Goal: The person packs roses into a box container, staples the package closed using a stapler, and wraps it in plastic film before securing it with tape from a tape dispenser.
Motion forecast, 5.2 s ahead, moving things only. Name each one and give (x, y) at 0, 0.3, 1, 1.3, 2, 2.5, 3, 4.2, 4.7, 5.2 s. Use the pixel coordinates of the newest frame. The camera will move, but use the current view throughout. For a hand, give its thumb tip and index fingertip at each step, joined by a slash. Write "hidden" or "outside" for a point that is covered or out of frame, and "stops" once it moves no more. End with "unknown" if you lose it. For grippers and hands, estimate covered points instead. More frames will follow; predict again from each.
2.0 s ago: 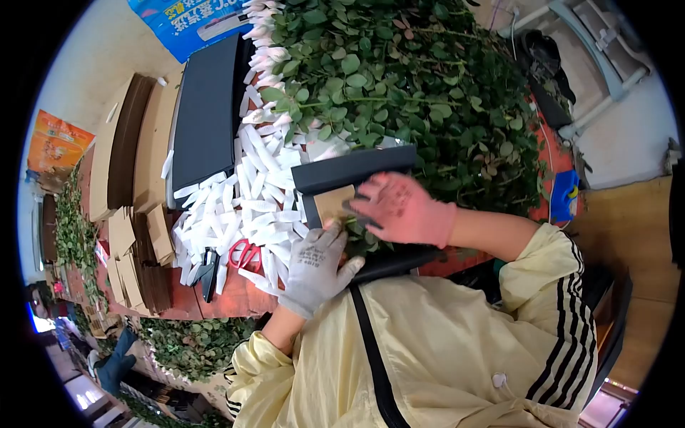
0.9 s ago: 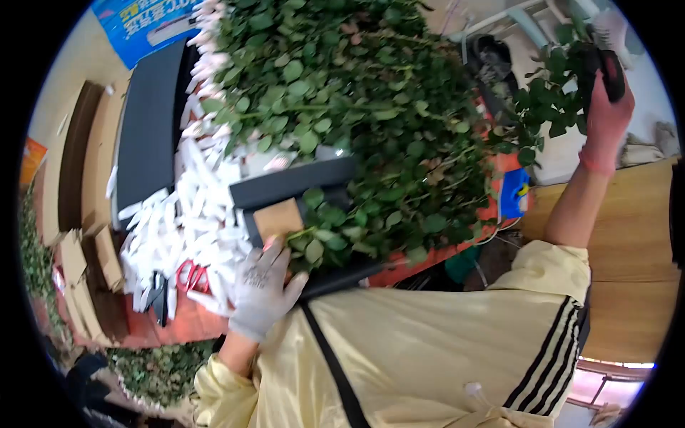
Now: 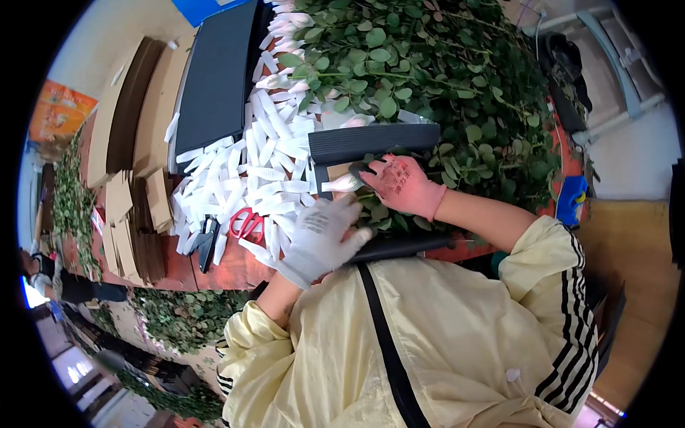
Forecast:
pink rose with leafy stem: hidden hidden hidden hidden hidden hidden hidden (276, 86) outside (325, 64)
left hand: (360, 226)/(353, 202) (329, 190)/(326, 182) (260, 201)/(259, 185) (357, 206)/(354, 189) (354, 202)/(352, 184) (355, 201)/(355, 185) (355, 199)/(353, 185) (355, 198)/(353, 182) (314, 162)/(300, 131) (258, 157)/(266, 104)
right hand: (378, 192)/(365, 175) (379, 190)/(363, 176) (376, 187)/(362, 178) (383, 195)/(370, 181) (332, 79)/(326, 73) (347, 9)/(340, 6) outside (329, 84)/(328, 74) (435, 2)/outside (502, 58)/(485, 38)

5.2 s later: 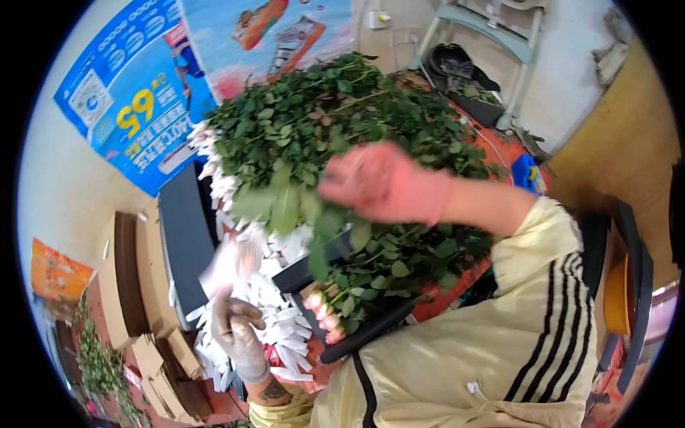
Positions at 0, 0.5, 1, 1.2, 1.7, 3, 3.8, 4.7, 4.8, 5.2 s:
pink rose with leafy stem: hidden hidden hidden hidden (288, 179) hidden (288, 273) (373, 253) (377, 258) (495, 73)

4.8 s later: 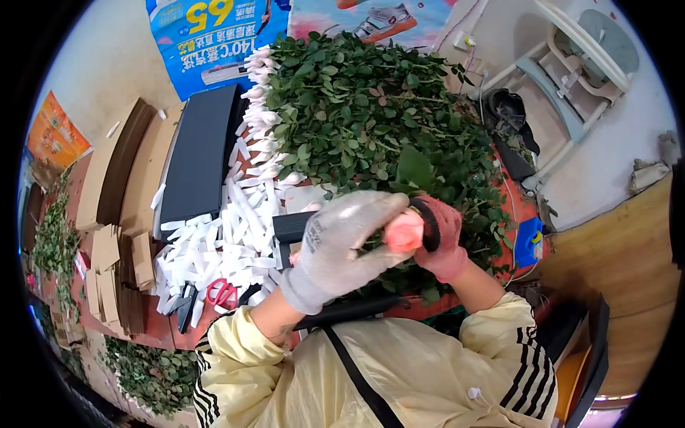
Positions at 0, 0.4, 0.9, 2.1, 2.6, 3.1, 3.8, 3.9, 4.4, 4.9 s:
pink rose with leafy stem: (404, 232) (561, 126) (301, 251) (302, 245) stops
left hand: (400, 253)/(398, 200) (328, 251)/(322, 211) (340, 290)/(318, 260) (285, 270)/(288, 271) (296, 269)/(293, 276) (294, 266)/(290, 271) (295, 266)/(292, 271) (295, 267)/(292, 271) (297, 275)/(297, 273) (307, 284)/(309, 280)
right hand: (411, 232)/(409, 205) (544, 159)/(550, 147) (339, 250)/(329, 239) (353, 272)/(346, 262) (362, 280)/(355, 279) (374, 278)/(368, 276) (350, 287)/(345, 279) (351, 286)/(344, 277) (341, 302)/(332, 286) (334, 302)/(326, 287)

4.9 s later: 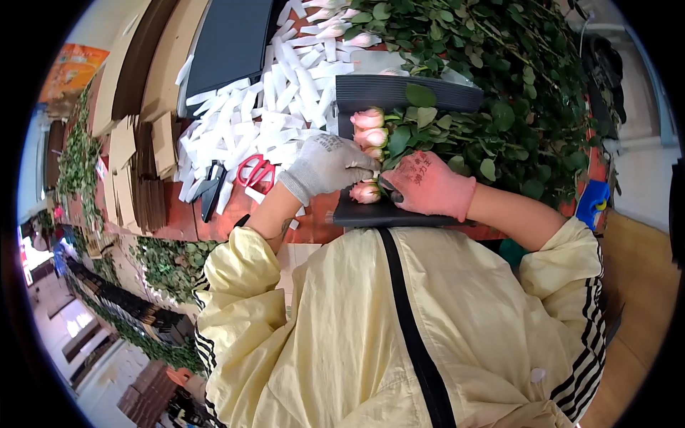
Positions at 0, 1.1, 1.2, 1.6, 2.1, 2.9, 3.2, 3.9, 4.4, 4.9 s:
left hand: (369, 173)/(372, 168) (376, 196)/(378, 174) (375, 196)/(378, 173) (350, 162)/(348, 164) (355, 164)/(350, 164) (353, 164)/(349, 163) (350, 178)/(346, 169) (392, 226)/(376, 183) (392, 231)/(376, 192) (402, 215)/(373, 174)
right hand: (398, 201)/(391, 180) (450, 192)/(434, 171) (450, 176)/(432, 145) (447, 186)/(438, 162) (407, 199)/(408, 185) (394, 200)/(400, 187) (396, 200)/(401, 188) (401, 176)/(401, 159) (396, 175)/(396, 157) (404, 158)/(397, 131)

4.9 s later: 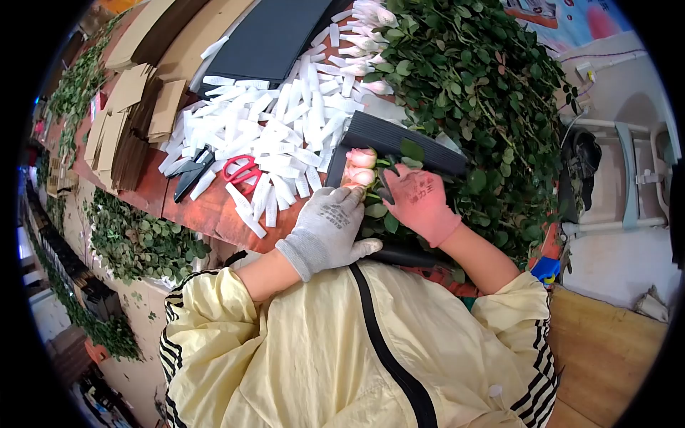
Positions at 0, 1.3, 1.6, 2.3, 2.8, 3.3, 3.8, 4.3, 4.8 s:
left hand: (376, 245)/(358, 204) (332, 192)/(339, 161) (332, 209)/(345, 157) (329, 219)/(346, 155) (331, 217)/(348, 155) (327, 192)/(338, 157) (352, 186)/(373, 179) (363, 194)/(374, 180) (355, 207)/(360, 204)
right hand: (388, 199)/(389, 174) (395, 176)/(391, 159) (396, 178)/(392, 161) (397, 184)/(390, 163) (396, 184)/(390, 164) (399, 199)/(400, 176) (388, 210)/(391, 204) (379, 221)/(381, 217) (376, 236)/(379, 222)

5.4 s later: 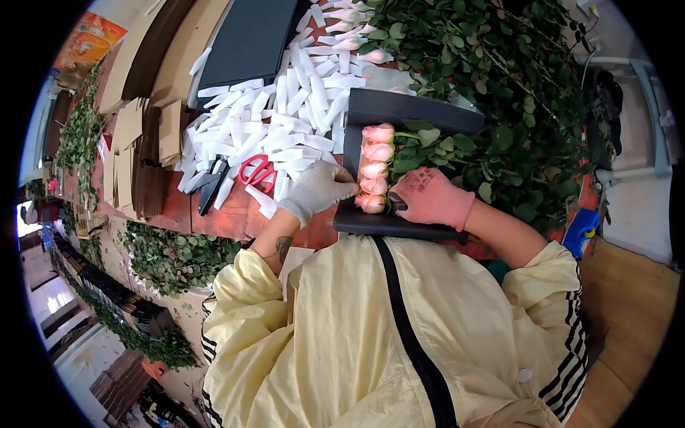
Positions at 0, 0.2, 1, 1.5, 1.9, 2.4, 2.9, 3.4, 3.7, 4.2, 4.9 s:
black corrugated wrapping sheet: (407, 167) (407, 167) (407, 167) (407, 167) (407, 167) (407, 167) (407, 167) (407, 167) (403, 177) (418, 178) (406, 209)
left hand: (353, 189)/(349, 187) (353, 192)/(347, 189) (352, 155)/(358, 145) (391, 220)/(385, 201) (386, 214)/(378, 201) (240, 137)/(226, 122) (176, 136)/(146, 145) (201, 156)/(179, 144) (337, 253)/(340, 246) (312, 219)/(326, 228) (329, 241)/(333, 233)
right hand: (401, 211)/(405, 198) (400, 211)/(404, 199) (404, 184)/(411, 169) (398, 183)/(406, 169) (394, 186)/(403, 173) (425, 207)/(419, 180) (410, 211)/(401, 188) (447, 209)/(440, 185) (453, 235)/(448, 210) (442, 243)/(438, 213) (434, 258)/(419, 207)

